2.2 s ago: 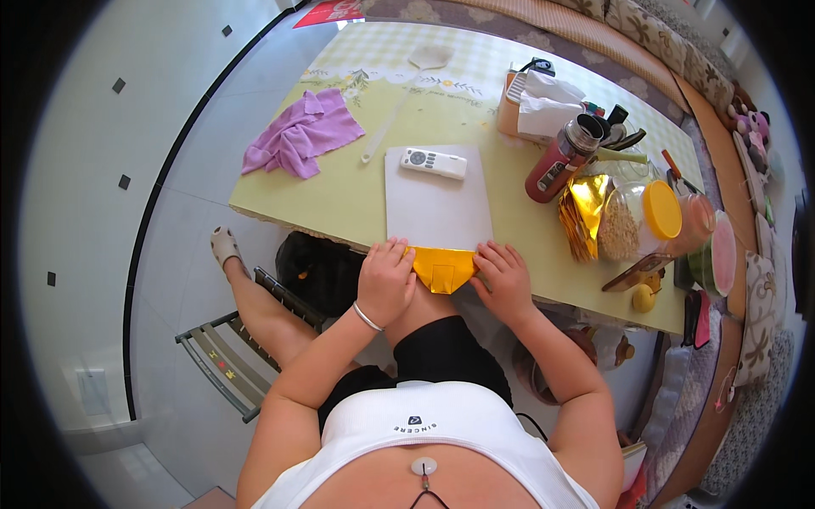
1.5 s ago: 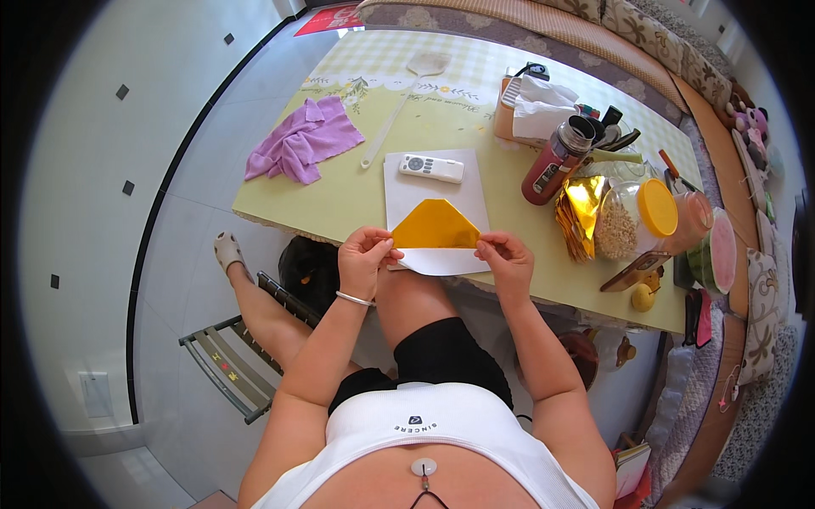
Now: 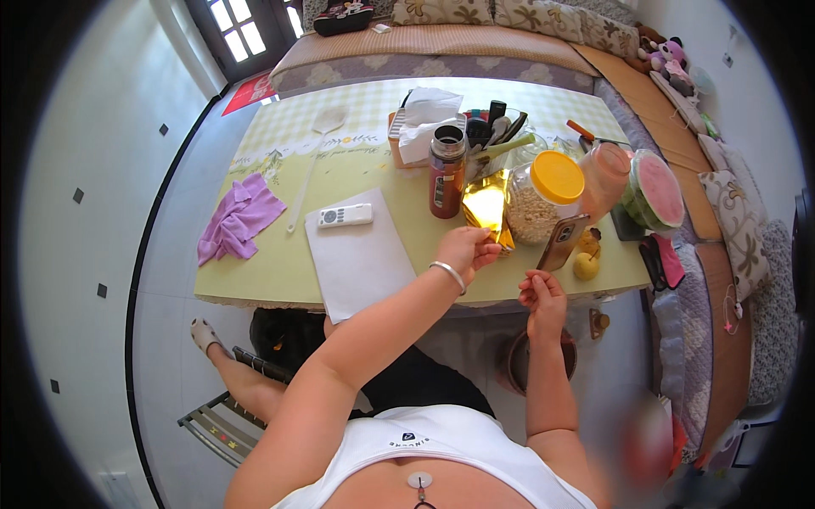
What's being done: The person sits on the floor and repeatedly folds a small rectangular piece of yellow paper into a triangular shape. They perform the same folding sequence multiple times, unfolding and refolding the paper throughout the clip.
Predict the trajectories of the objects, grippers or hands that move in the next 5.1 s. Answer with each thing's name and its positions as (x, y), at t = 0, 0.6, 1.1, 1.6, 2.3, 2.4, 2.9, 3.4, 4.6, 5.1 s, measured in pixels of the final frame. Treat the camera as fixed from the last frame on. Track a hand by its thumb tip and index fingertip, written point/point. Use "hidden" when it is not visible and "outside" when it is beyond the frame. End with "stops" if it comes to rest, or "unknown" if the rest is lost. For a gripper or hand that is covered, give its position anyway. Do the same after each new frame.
left hand: (487, 227)/(487, 231) (373, 306)/(363, 286) (350, 292)/(349, 288) (330, 270)/(317, 258) (331, 265)/(314, 246) (329, 261)/(319, 241) (373, 300)/(364, 256) (329, 262)/(321, 241) (335, 279)/(324, 286) (349, 281)/(362, 268)
right hand: (537, 275)/(529, 272) (439, 290)/(439, 285) (397, 280)/(392, 262) (397, 241)/(407, 244) (399, 242)/(411, 245) (398, 242)/(411, 245) (379, 264)/(377, 235) (398, 244)/(397, 223) (405, 253)/(412, 255) (379, 276)/(372, 253)

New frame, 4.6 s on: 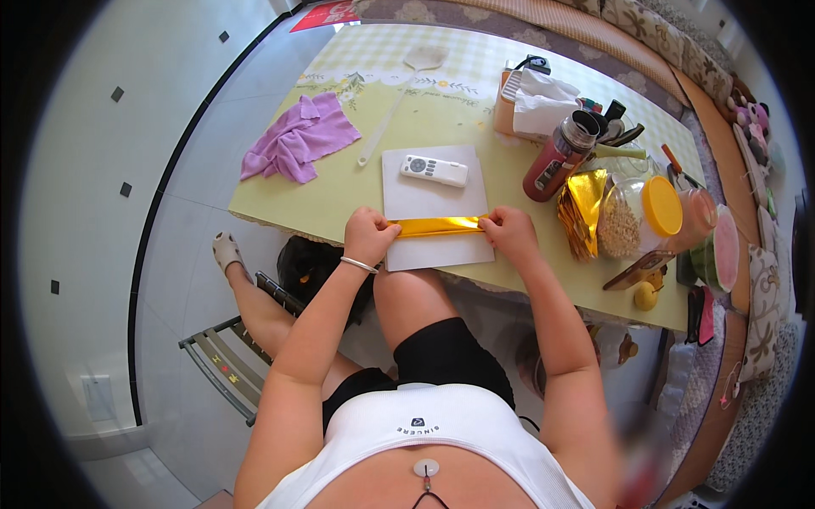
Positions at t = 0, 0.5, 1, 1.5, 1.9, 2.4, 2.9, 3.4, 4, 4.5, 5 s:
gold foil paper sheet: (439, 225) (436, 227) (435, 227) (451, 174) (401, 206) (441, 224) (440, 229) (444, 228) (439, 224) (437, 229) (430, 218)
left hand: (397, 229)/(383, 233) (416, 236)/(433, 226) (395, 245)/(400, 226) (434, 179)/(432, 183) (384, 218)/(397, 219) (427, 279)/(425, 259) (408, 230)/(405, 225) (444, 261)/(442, 227) (450, 286)/(444, 226) (409, 252)/(410, 227) (447, 249)/(441, 246)
right hand: (481, 222)/(487, 226) (449, 240)/(449, 214) (477, 237)/(474, 225) (475, 201)/(481, 161) (474, 232)/(463, 222) (450, 272)/(453, 270) (470, 223)/(476, 222) (469, 222)/(482, 224) (433, 250)/(439, 214) (464, 255)/(467, 224) (470, 238)/(469, 234)

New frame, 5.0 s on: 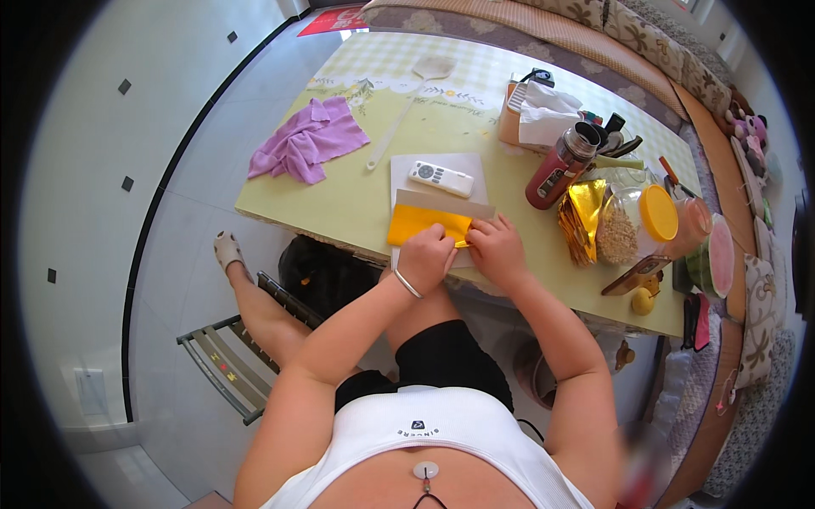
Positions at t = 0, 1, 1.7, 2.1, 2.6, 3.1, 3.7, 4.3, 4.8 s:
gold foil paper sheet: (436, 223) (435, 219) (436, 230) (436, 232) (436, 230) (436, 227) (436, 228) (437, 233) (442, 238)
left hand: (451, 252)/(445, 250) (451, 244)/(442, 247) (398, 252)/(411, 240) (408, 262)/(419, 250) (410, 253)/(416, 243) (411, 225)/(404, 221) (421, 224)/(410, 218) (418, 218)/(424, 195) (421, 231)/(428, 218)
right hand: (473, 243)/(473, 239) (456, 261)/(458, 223) (454, 285)/(440, 250) (449, 265)/(447, 251) (429, 258)/(441, 246) (430, 249)/(439, 241) (436, 243)/(436, 221) (450, 239)/(450, 212) (458, 238)/(448, 216)

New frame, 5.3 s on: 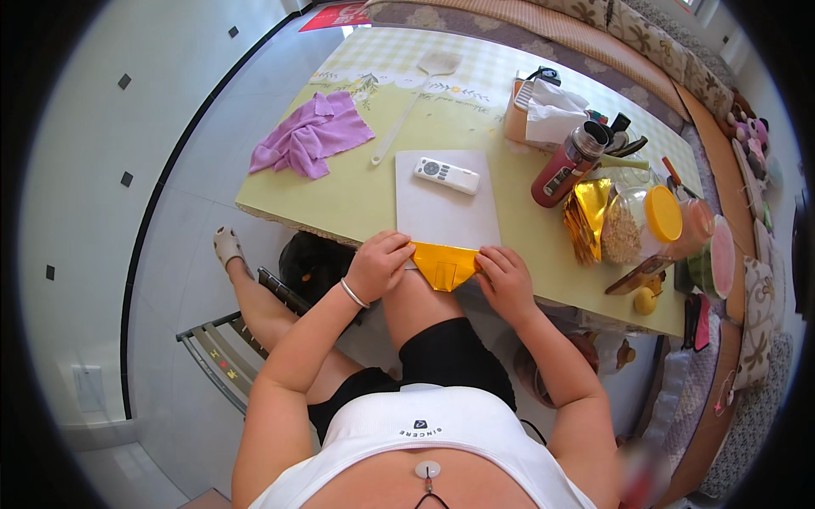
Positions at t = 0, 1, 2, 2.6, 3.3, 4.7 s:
gold foil paper sheet: (444, 265) (436, 232) (568, 235) (589, 204) stops
gold foil paper sheet: hidden hidden hidden hidden (443, 222) (445, 198)
white remote control: (446, 174) (446, 174) (446, 174) (446, 174) (443, 174) (439, 157)
left hand: (401, 259)/(412, 245) (391, 233)/(391, 225) (541, 256)/(537, 256) (574, 226)/(564, 231) (427, 268)/(427, 246) (408, 222)/(404, 215)
right hand: (481, 274)/(480, 256) (482, 247)/(483, 244) (616, 274)/(607, 267) (591, 290)/(587, 285) (458, 189)/(451, 169) (490, 200)/(488, 206)

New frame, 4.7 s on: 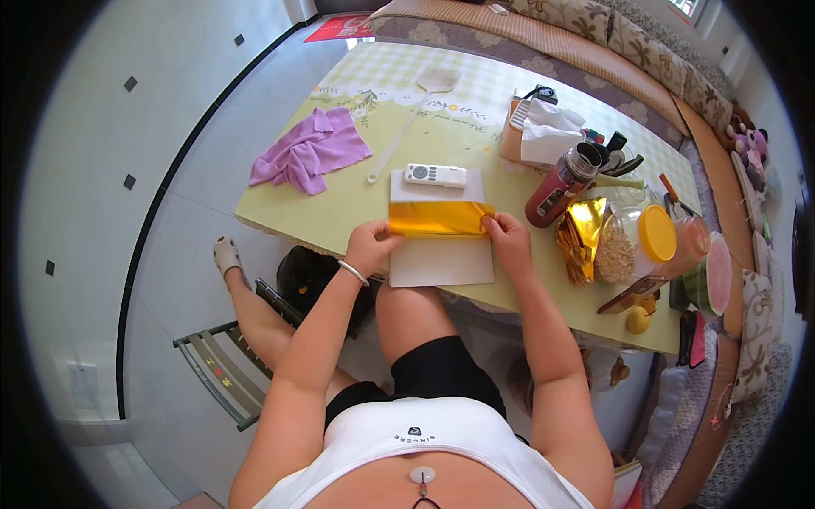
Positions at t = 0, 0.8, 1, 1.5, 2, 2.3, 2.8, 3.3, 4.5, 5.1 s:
gold foil paper sheet: (441, 218) (437, 220) (441, 221) (443, 220) (438, 225) (439, 224) (439, 223) (441, 228) (440, 236) (435, 237)
left hand: (403, 241)/(399, 233) (399, 232)/(388, 235) (408, 221)/(412, 207) (433, 271)/(445, 234) (395, 230)/(393, 202) (396, 227)/(393, 207) (394, 223)/(391, 213) (398, 221)/(397, 227) (396, 237)/(386, 238) (415, 242)/(430, 234)
right hand: (485, 220)/(484, 225) (477, 214)/(487, 222) (477, 215)/(487, 223) (470, 218)/(485, 195) (474, 246)/(486, 215) (473, 221)/(483, 204) (475, 218)/(482, 203) (490, 215)/(487, 220) (479, 234)/(483, 242) (446, 250)/(446, 223)

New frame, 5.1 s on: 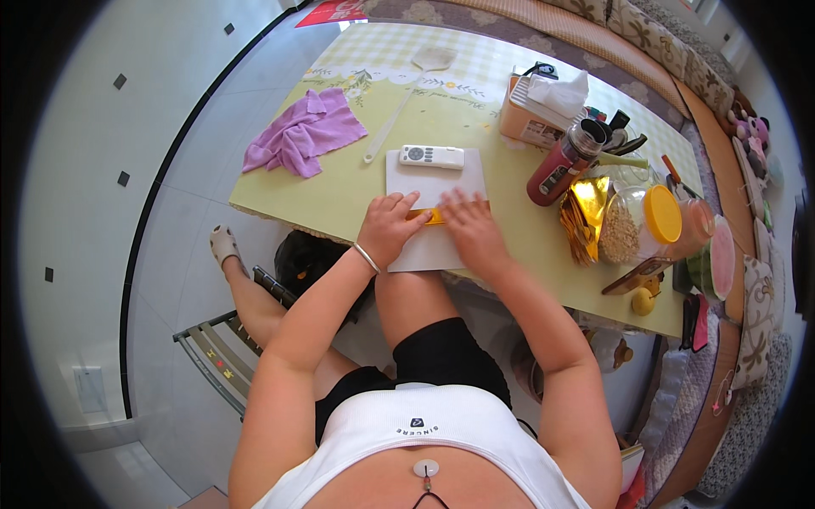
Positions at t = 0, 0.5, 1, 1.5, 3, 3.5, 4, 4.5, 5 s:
gold foil paper sheet: (434, 216) (432, 219) (440, 210) (434, 187) (453, 242) (445, 243) (434, 230) stops
left hand: (414, 222)/(429, 213) (384, 233)/(394, 217) (444, 212)/(443, 214) (409, 192)/(416, 186) (404, 274)/(418, 259) (410, 257)/(405, 254) (399, 236)/(387, 236) (449, 278)/(435, 234) (446, 290)/(434, 237)
right hand: (446, 230)/(446, 202) (473, 232)/(470, 218) (474, 214)/(472, 212) (473, 208)/(480, 167) (477, 288)/(469, 270) (478, 245)/(480, 242) (466, 210)/(473, 209) (465, 212)/(473, 212) (437, 266)/(439, 223)

